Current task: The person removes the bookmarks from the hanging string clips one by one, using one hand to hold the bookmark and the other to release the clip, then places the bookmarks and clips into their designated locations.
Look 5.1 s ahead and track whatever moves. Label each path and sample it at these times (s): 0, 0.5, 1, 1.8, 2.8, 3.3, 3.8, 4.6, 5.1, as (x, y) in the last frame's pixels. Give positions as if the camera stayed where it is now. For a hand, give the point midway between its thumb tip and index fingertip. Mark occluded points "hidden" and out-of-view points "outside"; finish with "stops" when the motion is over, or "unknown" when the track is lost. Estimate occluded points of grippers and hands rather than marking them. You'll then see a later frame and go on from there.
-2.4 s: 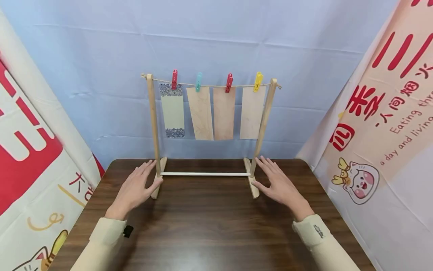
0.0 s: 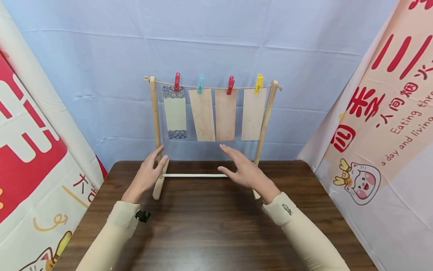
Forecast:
left hand: (170, 150) (170, 144) (172, 141) (174, 137) (176, 139) (176, 140) (177, 142) (175, 143) (174, 143)
right hand: (225, 157) (218, 152) (212, 148) (201, 134) (197, 114) (195, 107) (191, 99) (183, 92) (182, 85)

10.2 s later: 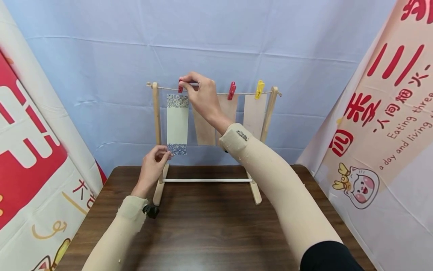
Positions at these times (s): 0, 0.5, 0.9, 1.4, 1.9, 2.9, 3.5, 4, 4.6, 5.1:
pale green bookmark with blue patterned ends: (177, 125) (176, 127) (175, 130) (174, 134) (173, 138) (171, 148) (170, 153) (168, 156) (162, 159) (157, 163)
red clothespin: (181, 87) (182, 90) (183, 94) (187, 100) (192, 110) (206, 127) (215, 135) (222, 142) (231, 150) (240, 156)
left hand: (175, 151) (174, 153) (173, 155) (173, 159) (172, 164) (171, 173) (169, 178) (167, 181) (161, 185) (156, 189)
right hand: (185, 83) (185, 87) (187, 94) (191, 103) (195, 112) (209, 129) (218, 136) (226, 143) (235, 151) (245, 156)

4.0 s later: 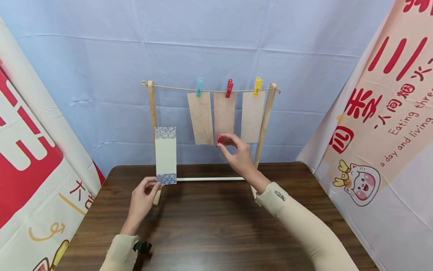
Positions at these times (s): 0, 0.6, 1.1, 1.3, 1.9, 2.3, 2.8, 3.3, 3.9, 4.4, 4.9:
pale green bookmark with blue patterned ends: (166, 156) (160, 159) (154, 163) (151, 164) (143, 168) (139, 169) (137, 172) (139, 177) (139, 181) (140, 186) (141, 190)
red clothespin: (220, 141) (230, 149) (238, 154) (243, 156) (252, 163) (260, 170) (267, 177) (271, 179) (271, 183) stops
left hand: (165, 181) (159, 185) (154, 189) (151, 191) (144, 195) (140, 197) (136, 199) (136, 200) (136, 202) (136, 204) (135, 206)
right hand: (224, 142) (234, 149) (243, 155) (247, 156) (257, 163) (263, 171) (270, 177) (274, 178) (273, 183) stops

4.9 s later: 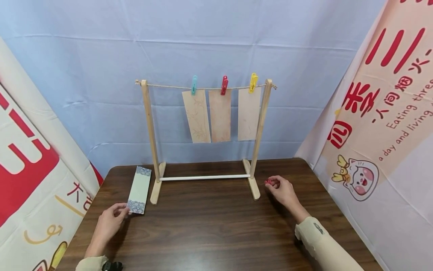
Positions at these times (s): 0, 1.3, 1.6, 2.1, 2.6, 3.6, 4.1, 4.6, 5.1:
left hand: (133, 207) (132, 208) (131, 209) (131, 210) (130, 211) (130, 210) (132, 204) (139, 198) (145, 193)
right hand: (273, 182) (271, 185) (270, 185) (270, 185) (270, 185) (271, 183) (269, 179) (265, 174) (261, 171)

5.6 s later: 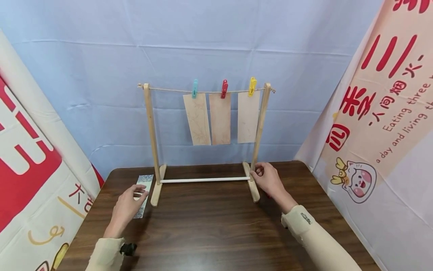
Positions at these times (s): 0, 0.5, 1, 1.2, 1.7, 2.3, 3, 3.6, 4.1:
left hand: (152, 190) (157, 183) (165, 179) (167, 177) (171, 173) (177, 169) (182, 165) (186, 162) (189, 159)
right hand: (257, 169) (254, 164) (249, 160) (248, 158) (245, 155) (238, 150) (231, 143) (227, 136) (222, 129)

